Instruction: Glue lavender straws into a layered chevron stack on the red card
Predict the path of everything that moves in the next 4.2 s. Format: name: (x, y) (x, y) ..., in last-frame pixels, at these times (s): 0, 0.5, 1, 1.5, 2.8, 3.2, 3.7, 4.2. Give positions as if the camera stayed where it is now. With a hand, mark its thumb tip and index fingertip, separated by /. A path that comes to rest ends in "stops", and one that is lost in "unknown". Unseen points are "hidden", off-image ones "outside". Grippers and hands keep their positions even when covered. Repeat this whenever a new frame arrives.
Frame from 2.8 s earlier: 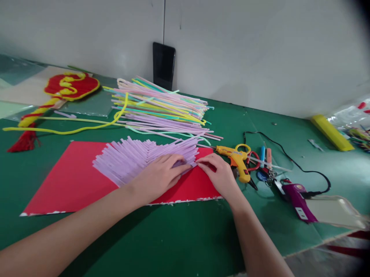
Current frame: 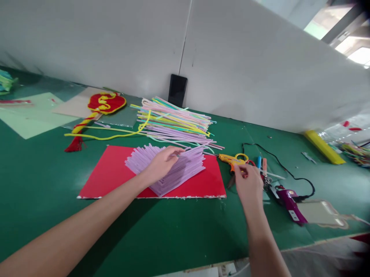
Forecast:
left hand: (177, 157)/(185, 153) (190, 190)/(191, 169) (191, 192)/(192, 171) (191, 193)/(193, 172) (199, 191)/(194, 170) (198, 192)/(196, 172) (197, 192)/(193, 171) (196, 192)/(193, 172)
right hand: (235, 165)/(235, 169) (205, 166)/(201, 164) (202, 164)/(207, 169) (202, 164)/(208, 168) (201, 166)/(206, 170) (200, 166)/(205, 171) (199, 166)/(204, 171) (202, 160)/(203, 170)

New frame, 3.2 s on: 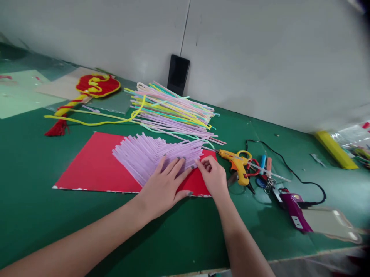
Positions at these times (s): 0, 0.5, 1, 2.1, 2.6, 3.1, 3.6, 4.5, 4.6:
left hand: (192, 191)/(192, 168) (191, 191)/(188, 167) (189, 191)/(188, 167) (168, 155)/(176, 149) (119, 132)/(121, 137) (126, 139)/(124, 139) (127, 135)/(126, 140) (132, 140)/(135, 133) (130, 139)/(133, 132)
right hand: (197, 161)/(202, 167) (196, 162)/(201, 167) (200, 155)/(199, 166) (196, 153)/(188, 154) (194, 153)/(188, 156) (198, 151)/(190, 155) (200, 149)/(191, 154) (221, 154)/(209, 160) (221, 154)/(208, 162)

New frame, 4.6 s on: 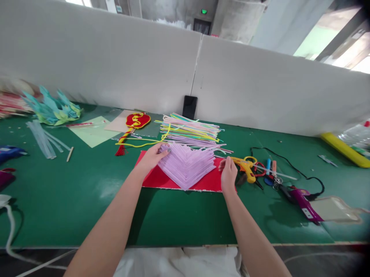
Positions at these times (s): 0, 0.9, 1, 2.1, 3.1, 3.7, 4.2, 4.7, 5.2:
lavender chevron of straws: (186, 166) (188, 161) (189, 162) (190, 155) (191, 156) (188, 154) stops
left hand: (170, 151)/(169, 147) (169, 148)/(166, 144) (170, 149)/(167, 145) (178, 155)/(178, 150) (180, 159)/(179, 151) (179, 154)/(178, 149) stops
right hand: (229, 157)/(221, 164) (218, 156)/(209, 156) (212, 157)/(207, 154) (208, 154)/(207, 150) (209, 154)/(209, 150) (204, 156)/(206, 148) (203, 157)/(203, 149) (204, 155)/(204, 149) (201, 156)/(201, 150)

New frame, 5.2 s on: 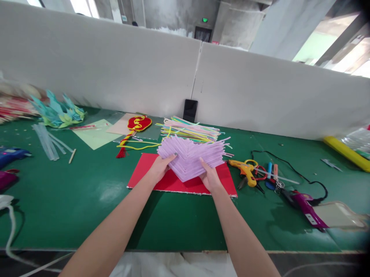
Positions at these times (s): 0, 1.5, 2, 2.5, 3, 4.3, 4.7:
lavender chevron of straws: (187, 158) (190, 157) (190, 157) (199, 150) (195, 150) (199, 147) (199, 147)
left hand: (178, 155)/(176, 150) (183, 158)/(186, 152) (177, 155)/(170, 137) (172, 149)/(161, 138) (187, 162)/(187, 159) (190, 165)/(187, 166) (189, 164)/(189, 164)
right hand: (201, 159)/(202, 153) (202, 160)/(202, 154) (204, 159)/(205, 152) (210, 156)/(215, 149) (206, 158)/(211, 149) stops

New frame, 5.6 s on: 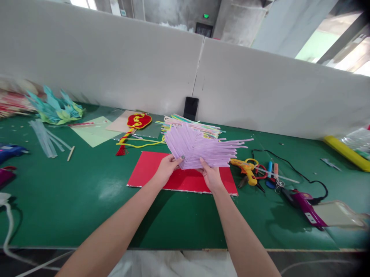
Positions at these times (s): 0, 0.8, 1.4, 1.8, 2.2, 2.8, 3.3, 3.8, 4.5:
lavender chevron of straws: (193, 148) (193, 149) (191, 151) (190, 154) (189, 153) (188, 154) (187, 155) (189, 155) (185, 165)
left hand: (185, 158)/(183, 156) (189, 163)/(187, 159) (176, 150)/(176, 153) (167, 145)/(169, 149) (178, 152)/(174, 145) (181, 158)/(181, 152) (178, 156)/(177, 156) (168, 148)/(166, 149) (146, 142)/(149, 146)
right hand: (201, 159)/(205, 150) (203, 158)/(207, 150) (201, 159)/(204, 153) (200, 161)/(202, 154) (200, 161)/(202, 153) (199, 161)/(201, 153) (198, 162)/(201, 153) (200, 161)/(202, 154) (217, 157)/(212, 166)

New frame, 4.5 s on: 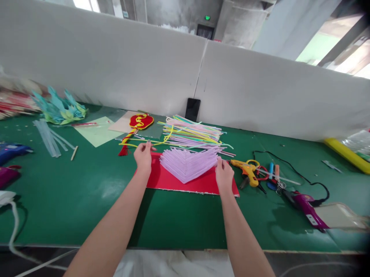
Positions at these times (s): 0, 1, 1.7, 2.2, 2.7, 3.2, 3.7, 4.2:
yellow hot glue gun: (247, 168) (249, 165) (246, 156) (222, 158) (222, 158) (223, 158) (225, 153) (219, 152)
left hand: (149, 142)/(151, 146) (158, 154)/(161, 151) (158, 152)/(161, 149) (153, 142)/(158, 148) (179, 157)/(183, 159) (187, 166)/(189, 157) stops
right hand: (219, 158)/(214, 167) (249, 168)/(252, 173) (239, 160)/(245, 164) (217, 163)/(223, 164) (217, 163)/(224, 165) (222, 162)/(224, 165) (225, 156)/(222, 161) (220, 157)/(216, 159)

